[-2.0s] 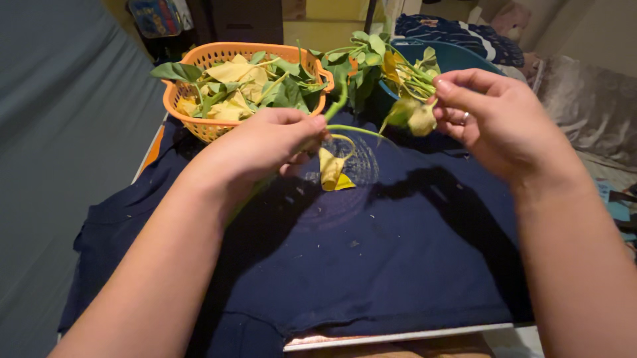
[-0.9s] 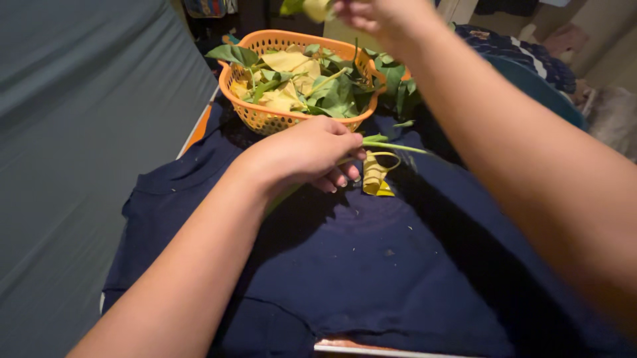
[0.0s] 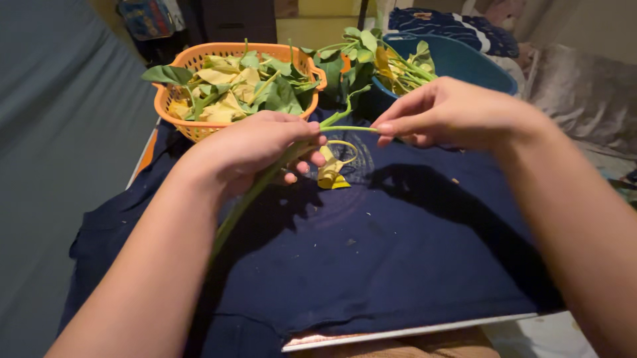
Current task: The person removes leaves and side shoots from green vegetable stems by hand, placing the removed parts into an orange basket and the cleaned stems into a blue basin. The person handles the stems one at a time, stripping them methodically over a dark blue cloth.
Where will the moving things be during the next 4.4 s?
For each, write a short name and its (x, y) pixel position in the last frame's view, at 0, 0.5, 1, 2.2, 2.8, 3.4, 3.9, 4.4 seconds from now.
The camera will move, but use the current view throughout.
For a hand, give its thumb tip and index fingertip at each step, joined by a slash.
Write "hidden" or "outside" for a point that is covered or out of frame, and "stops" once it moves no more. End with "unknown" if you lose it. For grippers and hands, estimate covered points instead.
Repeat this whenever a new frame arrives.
long thick green stem: (294, 152) (303, 149) (309, 149) (338, 156) (300, 152) (302, 167) (281, 175) (272, 175)
curled yellow leaf: (330, 171) (337, 171) (337, 174) (346, 183) (333, 174) (335, 172) (328, 175) (324, 173)
thin curved green stalk piece: (373, 129) (390, 153) (387, 155) hidden (409, 127) (389, 103) (247, 10) hidden
short green stalk piece: hidden hidden hidden hidden (337, 124) (342, 143) (327, 139) (322, 135)
left hand: (316, 125)/(322, 147) (321, 123)/(329, 145) (330, 122)/(331, 148) (347, 149)/(330, 163) (316, 120)/(320, 146) (322, 130)/(327, 158) (300, 137)/(313, 157) (295, 136)/(308, 155)
right hand: (383, 131)/(378, 140) (382, 141)/(374, 148) (380, 139)/(374, 148) (366, 146)/(374, 144) (428, 119)/(417, 114) (420, 91)/(418, 96) outside/(269, 4) (256, 37)/(261, 22)

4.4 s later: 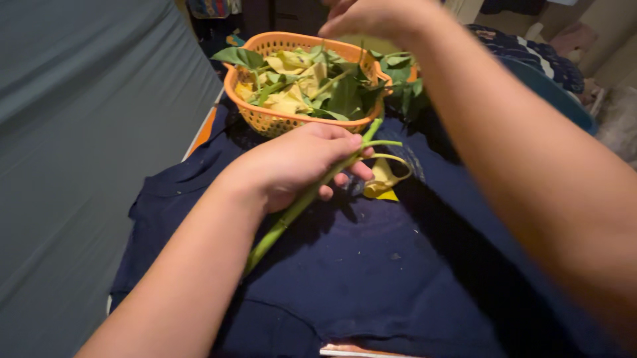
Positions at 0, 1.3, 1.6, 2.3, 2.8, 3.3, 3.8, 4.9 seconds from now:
long thick green stem: (328, 175) (378, 176) (378, 178) (386, 171) (361, 159) (352, 175) (324, 160) (325, 154)
curled yellow leaf: (381, 181) (398, 191) (397, 193) (402, 185) (401, 186) (397, 187) (390, 185) (435, 201)
short green stalk piece: (386, 143) hidden hidden hidden (449, 153) (387, 74) (312, 79) hidden
left hand: (359, 140)/(367, 161) (402, 160)/(410, 172) (403, 162)/(410, 171) (400, 163)/(397, 161) (381, 142)/(384, 149) (374, 159)/(374, 174) (344, 165)/(343, 160) (351, 131)/(352, 135)
right hand: (329, 36)/(334, 22) (420, 168)/(422, 165) (422, 165)/(422, 164) (420, 164)/(418, 170) (472, 152)/(460, 151) (411, 76)/(411, 73) (307, 81)/(303, 67) (460, 158)/(443, 162)

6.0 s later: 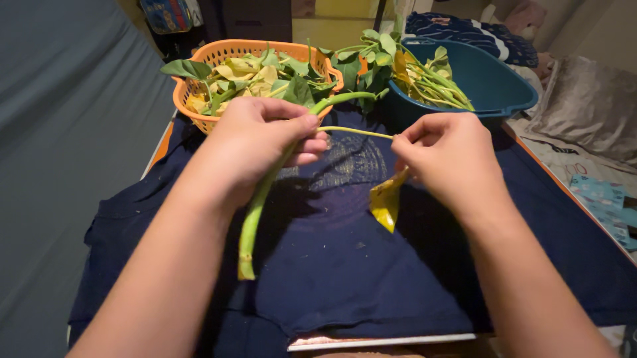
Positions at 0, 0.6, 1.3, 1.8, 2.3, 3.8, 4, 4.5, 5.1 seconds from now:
long thick green stem: (287, 149) (301, 152) (272, 156) (280, 174) (270, 176) (330, 143) (332, 145) (334, 145) (338, 145)
curled yellow leaf: (386, 201) (382, 181) (394, 116) (349, 17) hidden (241, 58) stops
thin pale yellow stalk piece: hidden hidden (349, 107) (356, 134) (319, 148) (401, 95) (401, 103) (423, 139) (417, 154)
left hand: (314, 119)/(317, 119) (329, 130)/(329, 124) (285, 130)/(293, 129) (293, 153)/(299, 155) (281, 160)/(287, 163) (341, 124)/(340, 128) (345, 121)/(343, 124) (349, 124)/(349, 126) (356, 124)/(356, 128)
right hand: (398, 142)/(402, 146) (400, 136)/(408, 137) (432, 114)/(421, 118) outside unknown

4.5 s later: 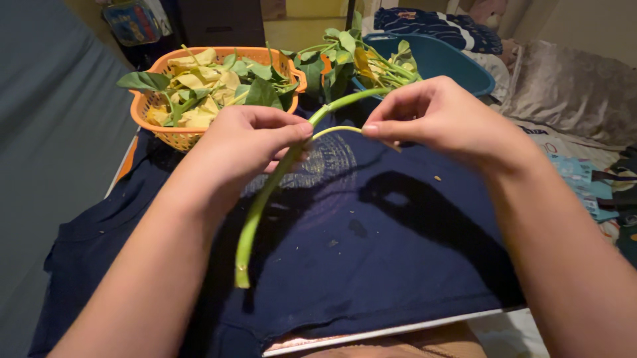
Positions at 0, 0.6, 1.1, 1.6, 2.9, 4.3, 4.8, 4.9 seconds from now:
long thick green stem: (295, 151) (299, 151) (309, 153) (308, 148) (290, 149) (276, 156) (323, 153) (322, 152)
thin pale yellow stalk piece: (380, 139) (377, 154) (380, 146) (379, 144) (398, 103) hidden hidden hidden
short pale green stalk piece: hidden hidden hidden hidden (320, 127) (304, 127) (353, 139) (357, 138)
left hand: (306, 129)/(309, 131) (314, 129)/(316, 133) (319, 143)/(323, 143) (322, 133)/(323, 135) (293, 141)/(297, 143) (278, 142)/(285, 142) (334, 133)/(340, 138) (333, 128)/(339, 135)
right hand: (371, 134)/(367, 131) (360, 138)/(356, 142) (361, 131)/(360, 137) (359, 128)/(359, 133) (412, 77)/(405, 80) (341, 37)/(338, 39) (349, 152)/(352, 137) (349, 146)/(352, 131)

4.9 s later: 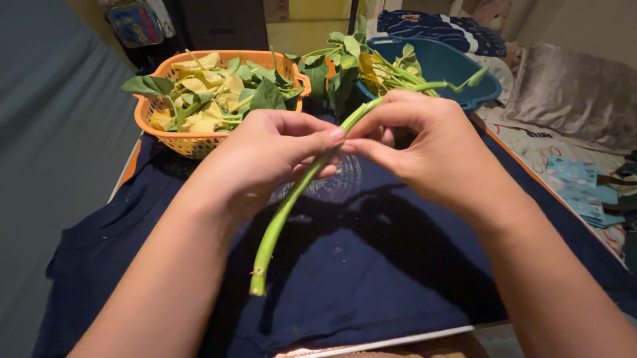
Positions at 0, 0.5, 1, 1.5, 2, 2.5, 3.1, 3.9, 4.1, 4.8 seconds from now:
long thick green stem: (324, 157) (334, 149) (331, 142) (309, 131) (300, 146) (273, 162) (287, 156) (310, 158) (304, 162) (298, 172)
short pale green stalk piece: (360, 143) (380, 134) (369, 141) (359, 147) (345, 111) (220, 76) hidden hidden hidden hidden
small green leafy shoot tip: (474, 79) (462, 69) (437, 56) (402, 32) hidden hidden hidden (450, 50) (446, 49) (443, 78)
left hand: (336, 134)/(341, 140) (336, 150)/(341, 156) (338, 149)/(339, 149) (314, 144)/(312, 139) (302, 157)/(306, 159) (274, 170)/(282, 173) (283, 165)/(292, 168) (305, 161)/(314, 171) (299, 166)/(308, 176) (292, 175)/(301, 182)
right hand: (352, 151)/(355, 137) (361, 141)/(362, 126) (346, 135)/(355, 134) (357, 130)/(350, 135) (373, 100)/(368, 110) (235, 61)/(249, 60) (369, 48)/(372, 51) (449, 78)/(452, 67) (448, 83)/(445, 73) (420, 99)/(430, 72)

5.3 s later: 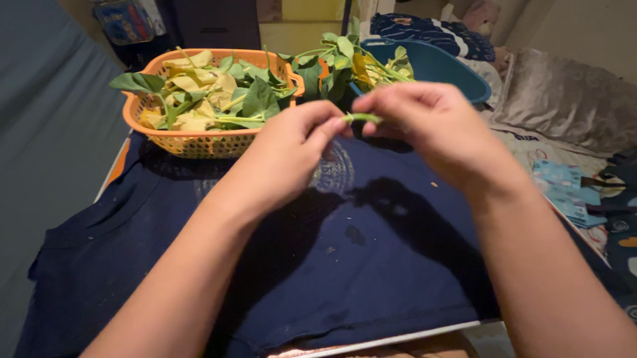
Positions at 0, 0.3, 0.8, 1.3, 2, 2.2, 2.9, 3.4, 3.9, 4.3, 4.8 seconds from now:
long thick green stem: (318, 134) (317, 124) (315, 135) (315, 143) (235, 184) (234, 177) (201, 190) (303, 144) (306, 122) (349, 114) (335, 109)
small green leafy shoot tip: (422, 81) (411, 82) (398, 124) (391, 124) (382, 124) (382, 113) (407, 83) hidden hidden hidden hidden
left hand: (341, 125)/(344, 135) (341, 115)/(347, 125) (346, 131)/(355, 131) (345, 146)/(355, 134) (353, 143)/(343, 143) (352, 127)/(344, 133) (331, 131)/(324, 127) (319, 145)/(318, 133) (324, 122)/(319, 118) (352, 118)/(346, 118) (339, 112)/(338, 112)
right hand: (385, 99)/(367, 107) (447, 57)/(412, 72) (400, 128)/(386, 122) (388, 142)/(380, 144) (369, 141)/(370, 133) (367, 121)/(371, 112) (386, 90)/(388, 86) (215, 33)/(232, 40) (388, 42)/(373, 51) (396, 104)/(381, 99) (382, 122)/(367, 84)

